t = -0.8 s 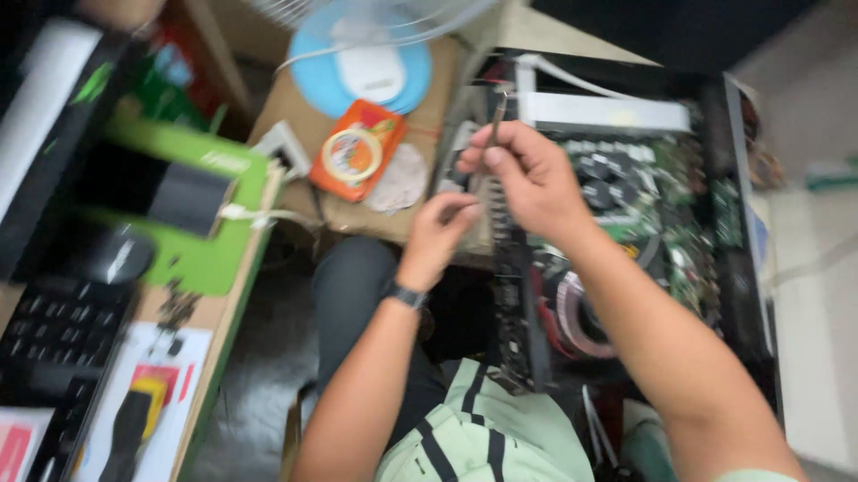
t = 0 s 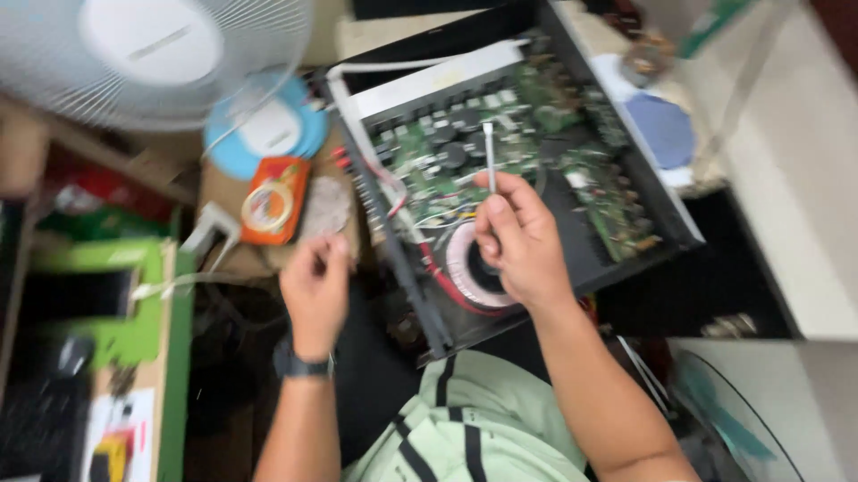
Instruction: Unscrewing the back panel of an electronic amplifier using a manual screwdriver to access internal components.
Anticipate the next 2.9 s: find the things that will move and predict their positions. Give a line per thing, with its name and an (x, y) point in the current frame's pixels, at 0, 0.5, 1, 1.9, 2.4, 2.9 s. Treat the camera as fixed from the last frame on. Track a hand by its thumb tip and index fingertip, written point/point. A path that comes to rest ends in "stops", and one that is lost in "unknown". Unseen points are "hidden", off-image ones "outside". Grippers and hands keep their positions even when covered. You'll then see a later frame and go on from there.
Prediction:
thin metal tool: (492, 177) (386, 236) (381, 247) (373, 248) (370, 255) (455, 222)
roll of masking tape: (267, 208) (267, 208) (274, 211) (289, 209) (276, 221) (391, 257)
left hand: (341, 243)/(341, 251) (306, 237)/(261, 200) (311, 235)/(273, 211) (307, 229)/(294, 218) (277, 233)/(276, 231) (340, 255)/(367, 246)
right hand: (493, 198)/(480, 177) (396, 262)/(379, 233) (388, 267)/(372, 243) (382, 270)/(369, 247) (379, 279)/(366, 254) (441, 255)/(427, 243)

